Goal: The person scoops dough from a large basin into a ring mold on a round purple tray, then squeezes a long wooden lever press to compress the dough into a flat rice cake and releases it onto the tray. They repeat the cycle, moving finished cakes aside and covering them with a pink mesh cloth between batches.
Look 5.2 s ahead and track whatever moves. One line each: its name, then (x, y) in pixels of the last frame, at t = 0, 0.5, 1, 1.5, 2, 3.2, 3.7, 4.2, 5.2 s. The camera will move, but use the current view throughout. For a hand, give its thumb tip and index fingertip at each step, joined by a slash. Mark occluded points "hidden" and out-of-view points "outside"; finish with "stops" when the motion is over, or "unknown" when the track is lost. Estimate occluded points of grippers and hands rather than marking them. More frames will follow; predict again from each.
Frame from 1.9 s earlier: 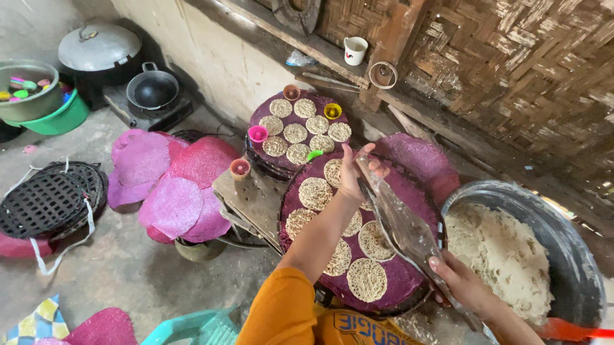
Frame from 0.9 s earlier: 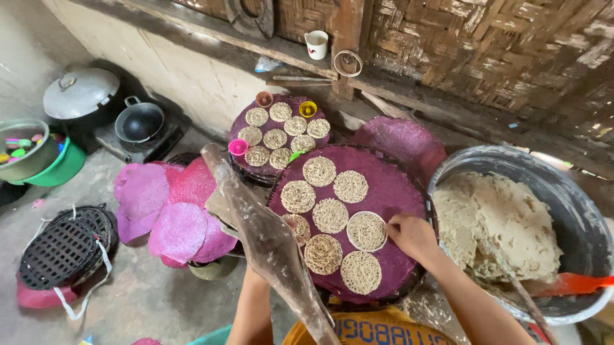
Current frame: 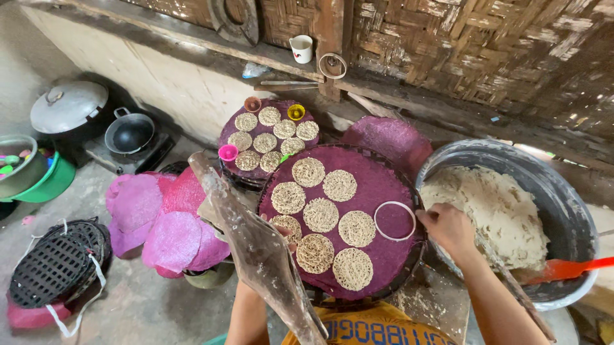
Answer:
wooden press half with barrel: (286, 264) (293, 271) (324, 237) (388, 253) (373, 253) (457, 226) (397, 233) (388, 236) (332, 240)
wooden press half with plunger: (259, 251) (268, 256) (347, 235) (407, 244) (390, 242) (484, 214) (592, 296) (531, 243) (419, 254)
white ring mold: (394, 220) (371, 266) stops
wooden dough spatula: (513, 286) (513, 286) (513, 286) (513, 286) (513, 286) (513, 286) (513, 286) (515, 258) (518, 220)
left hand: (292, 236)/(283, 214) (301, 239)/(291, 215) (358, 246)/(347, 219) (315, 161)/(352, 155) (307, 173)/(333, 167) (433, 230)/(433, 220) (401, 245)/(404, 217) (426, 241)/(433, 202) (341, 240)/(348, 210)
right hand: (418, 212)/(429, 215) (423, 229)/(420, 238) (427, 290)/(406, 287) (456, 265)/(448, 279) (427, 266)/(422, 285) (472, 209)/(488, 187) (574, 234)/(595, 224) (588, 261)/(593, 249) (519, 212)/(519, 211)

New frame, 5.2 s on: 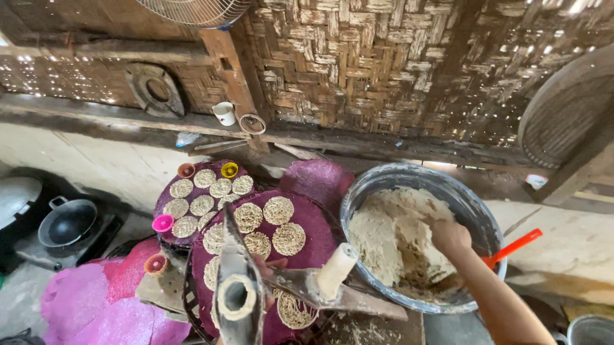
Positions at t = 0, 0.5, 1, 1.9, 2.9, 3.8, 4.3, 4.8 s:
wooden press half with barrel: (237, 295) (231, 324) (291, 287) (369, 255) (355, 244) (338, 245) (370, 252) (335, 235)
wooden press half with plunger: (324, 287) (310, 300) (339, 298) (395, 287) (381, 280) (371, 291) (394, 280) (378, 275)
wooden dough spatula: (434, 230) (387, 236) (434, 243) (474, 287) (441, 240) (439, 246) (448, 245) (431, 230)
left hand: (243, 293)/(253, 260) (250, 317)/(251, 279) (323, 295)/(315, 262) (368, 260)/(358, 237) (358, 244)/(351, 227) (340, 231)/(355, 224) (374, 261)/(367, 240) (340, 221)/(354, 216)
right hand: (429, 223)/(431, 222) (382, 233)/(379, 225) (423, 248)/(413, 238) (426, 279)/(408, 265) (464, 255)/(461, 229) (441, 249)/(458, 233) (415, 259)/(422, 246) (436, 238)/(434, 224)

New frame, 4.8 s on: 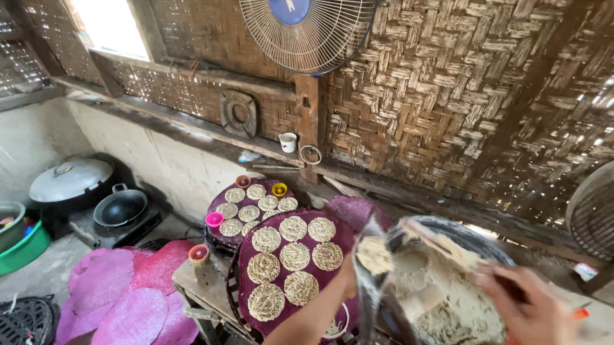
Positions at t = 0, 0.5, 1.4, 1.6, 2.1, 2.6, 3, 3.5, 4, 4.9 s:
wooden press half with barrel: (372, 261) (387, 267) (388, 267) (382, 267) (303, 250) (325, 283) (336, 301) (333, 316) (398, 329) (364, 304)
wooden press half with plunger: (408, 309) (416, 303) (410, 304) (404, 303) (382, 306) (373, 265) (369, 290) (409, 294) (423, 286) (386, 288)
wooden dough spatula: (470, 264) (462, 282) (450, 284) (449, 302) hidden hidden hidden hidden hidden hidden
left hand: (380, 248)/(393, 248) (383, 245)/(393, 241) (391, 269)/(383, 253) (389, 267)/(382, 251) (306, 264)/(332, 236) (335, 302)/(336, 277) (346, 314)/(345, 288) (273, 248)/(313, 191) (344, 244)/(349, 192) (312, 222)/(324, 219)
right hand: (472, 280)/(471, 268) (461, 288)/(469, 285) (443, 294)/(448, 293) (457, 302)/(458, 296) (399, 312)/(406, 298) (376, 317)/(387, 268) (369, 340)/(385, 286) (388, 331)/(377, 317) outside/(405, 344) outside

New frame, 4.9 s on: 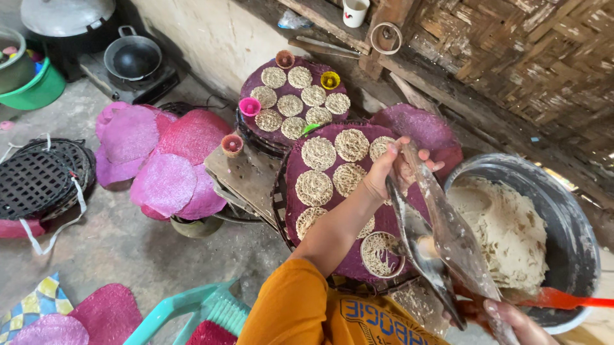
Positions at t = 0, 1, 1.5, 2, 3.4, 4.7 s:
wooden press half with barrel: (424, 247) (434, 249) (383, 235) (333, 222) (426, 226) (428, 229)
wooden press half with plunger: (457, 240) (474, 246) (341, 211) (305, 211) (480, 223) (451, 224)
white ring mold: (382, 255) (382, 255) (382, 255) (380, 254) (405, 222) (405, 222)
left hand: (389, 145)/(406, 146) (382, 168)/(422, 163) (347, 237)/(351, 199) (322, 231)/(325, 200) (401, 103)/(454, 94) (393, 112)/(425, 119)
right hand: (487, 302)/(454, 287) (501, 321)/(466, 284) (402, 247)/(407, 247) (397, 250)/(405, 252) (511, 260)/(449, 260) (476, 250)/(461, 262)

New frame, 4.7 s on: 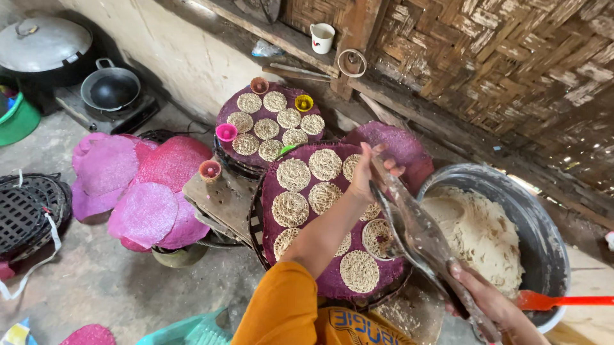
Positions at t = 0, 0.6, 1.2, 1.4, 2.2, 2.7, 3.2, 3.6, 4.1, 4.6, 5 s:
wooden press half with barrel: (403, 244) (406, 240) (341, 236) (314, 235) (285, 257) (284, 258) (285, 263) (285, 265) (279, 262) (263, 270) (293, 281)
wooden press half with plunger: (424, 238) (428, 236) (337, 206) (289, 223) (258, 241) (256, 242) (256, 246) (255, 248) (250, 250) (231, 262) (262, 265)
white ring mold: (382, 239) (382, 239) (382, 239) (382, 239) (382, 239) (380, 239) (382, 238) (382, 238) (408, 211) (443, 268) (413, 315)
left hand: (359, 133)/(390, 137) (359, 132)/(397, 136) (352, 211)/(352, 194) (313, 236)/(310, 209) (288, 241)/(285, 213) (289, 246)/(286, 219) (288, 249)/(285, 222) (278, 244)/(273, 218) (271, 242)/(266, 215) (264, 258)/(260, 230) (286, 259)/(282, 231)
right hand: (451, 262)/(439, 275) (457, 265)/(442, 262) (389, 242)/(398, 208) (383, 248)/(387, 215) (405, 234)/(408, 231) (394, 236)/(399, 236) (395, 234)/(401, 235) (398, 234)/(402, 232) (425, 204)/(426, 203) (438, 258)/(433, 248) (411, 303)/(414, 295)

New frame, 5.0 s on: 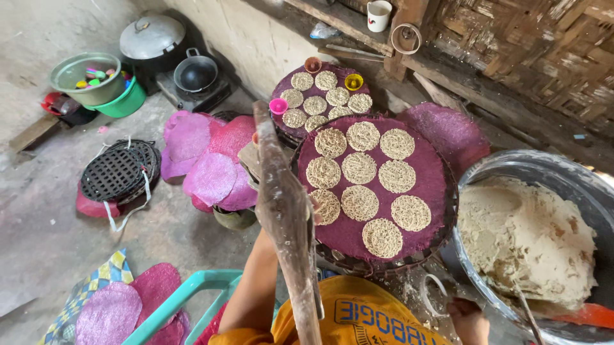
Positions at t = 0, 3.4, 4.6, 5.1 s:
wooden press half with barrel: (310, 230) hidden (549, 243) (522, 236)
wooden press half with plunger: (284, 211) hidden (588, 249) (553, 243)
white ring mold: (436, 295) hidden (430, 282) (430, 282)
pink mesh cloth: (233, 137) (215, 44) (384, 189) (381, 191)
left hand: (306, 208)/(306, 185) (224, 90)/(247, 54) (328, 181)/(335, 143) (316, 189)/(323, 152)

